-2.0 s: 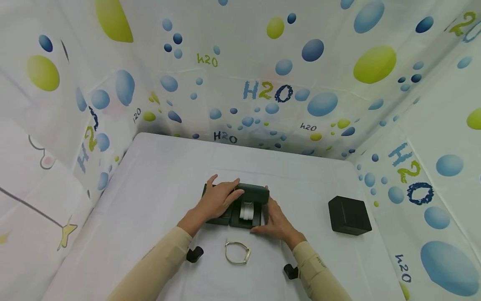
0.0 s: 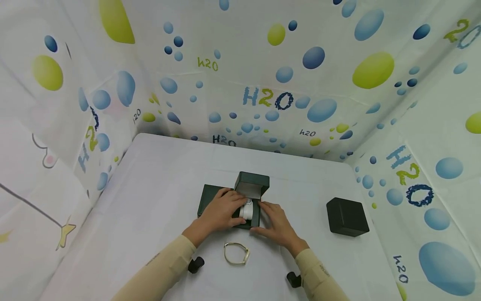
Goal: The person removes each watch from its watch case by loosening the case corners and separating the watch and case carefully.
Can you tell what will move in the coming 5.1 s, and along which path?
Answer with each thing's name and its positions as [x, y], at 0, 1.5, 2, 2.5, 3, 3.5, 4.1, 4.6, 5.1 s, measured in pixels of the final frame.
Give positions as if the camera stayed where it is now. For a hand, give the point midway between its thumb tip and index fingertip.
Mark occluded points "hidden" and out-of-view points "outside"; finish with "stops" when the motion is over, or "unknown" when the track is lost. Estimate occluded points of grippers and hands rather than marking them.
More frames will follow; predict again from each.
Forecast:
white watch cushion: [247, 211] [248, 211] [247, 213] [247, 213] [248, 214] [249, 218] [249, 217] [250, 219] [249, 222]
left hand: [241, 210] [242, 209] [245, 211] [245, 213] [246, 212] [247, 216] [248, 215] [248, 219] [246, 221]

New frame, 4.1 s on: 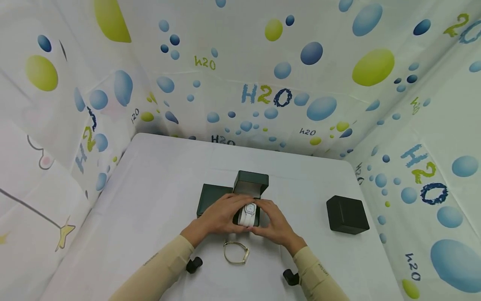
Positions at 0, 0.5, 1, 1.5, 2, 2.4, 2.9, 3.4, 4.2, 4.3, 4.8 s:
silver wristwatch: [249, 212] [249, 213] [247, 214] [247, 214] [246, 210] [246, 215] [246, 213] [246, 214] [244, 212] [244, 212] [245, 239]
white watch cushion: [247, 216] [249, 218] [247, 220] [248, 219] [249, 217] [251, 222] [251, 221] [252, 221] [256, 210] [256, 210] [260, 209]
left hand: [246, 214] [246, 218] [244, 219] [246, 219] [244, 216] [245, 221] [244, 213] [246, 220] [245, 215] [244, 216] [241, 235]
right hand: [244, 214] [244, 217] [242, 219] [243, 217] [244, 217] [247, 220] [247, 219] [247, 219] [251, 212] [251, 212] [256, 211]

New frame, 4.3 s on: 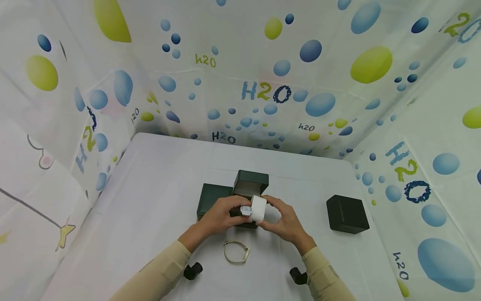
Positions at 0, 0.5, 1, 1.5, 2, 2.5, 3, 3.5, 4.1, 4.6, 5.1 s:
silver wristwatch: [246, 211] [247, 237] [245, 250] [243, 256] [241, 255] [241, 254] [237, 249] stops
left hand: [246, 214] [243, 233] [242, 248] [239, 255] [235, 252] [236, 246] [242, 208] [245, 201] [246, 204] [243, 206] [243, 207]

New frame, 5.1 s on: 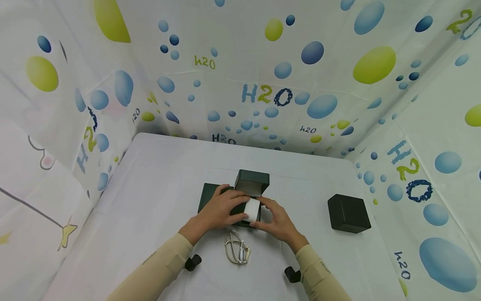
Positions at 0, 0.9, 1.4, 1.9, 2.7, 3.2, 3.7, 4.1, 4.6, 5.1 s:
dark green watch box: [251, 195] [251, 195] [251, 195] [251, 195] [250, 196] [250, 196] [248, 199] [248, 200] [247, 202] [247, 205]
left hand: [243, 207] [241, 210] [240, 212] [242, 205] [240, 196] [238, 188] [238, 173] [238, 176] [237, 183] [235, 186]
right hand: [247, 210] [244, 210] [244, 210] [244, 211] [240, 213] [241, 212] [252, 199] [263, 180] [257, 184] [255, 187]

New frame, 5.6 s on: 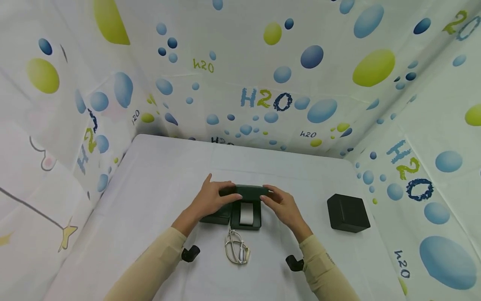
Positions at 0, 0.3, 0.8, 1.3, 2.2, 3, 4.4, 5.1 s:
dark green watch box: [247, 205] [247, 206] [247, 206] [248, 207] [252, 203] hidden [272, 204] [300, 202]
left hand: [232, 191] [232, 193] [231, 197] [232, 202] [235, 210] [231, 197] stops
right hand: [255, 191] [256, 194] [256, 198] [255, 203] [249, 210] unknown

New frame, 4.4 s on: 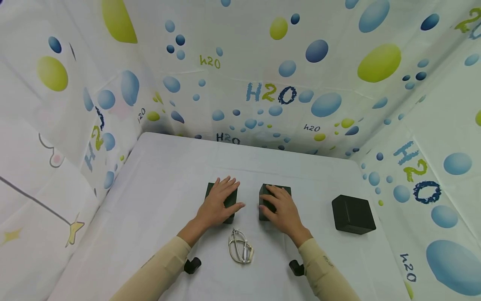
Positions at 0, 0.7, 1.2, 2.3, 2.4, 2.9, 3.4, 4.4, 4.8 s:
dark green watch box: [275, 202] [304, 201] [311, 201] stops
dark green watch box: [221, 202] [221, 202] [221, 202] [220, 203] [219, 203] [224, 203] [234, 205] [240, 207] [240, 206]
left hand: [235, 194] [236, 195] [236, 194] [215, 197] [214, 199] [217, 204] [228, 205] stops
right hand: [255, 201] [286, 197] [294, 197] [229, 208] [227, 208] [230, 209] [237, 208] [242, 204] [243, 205]

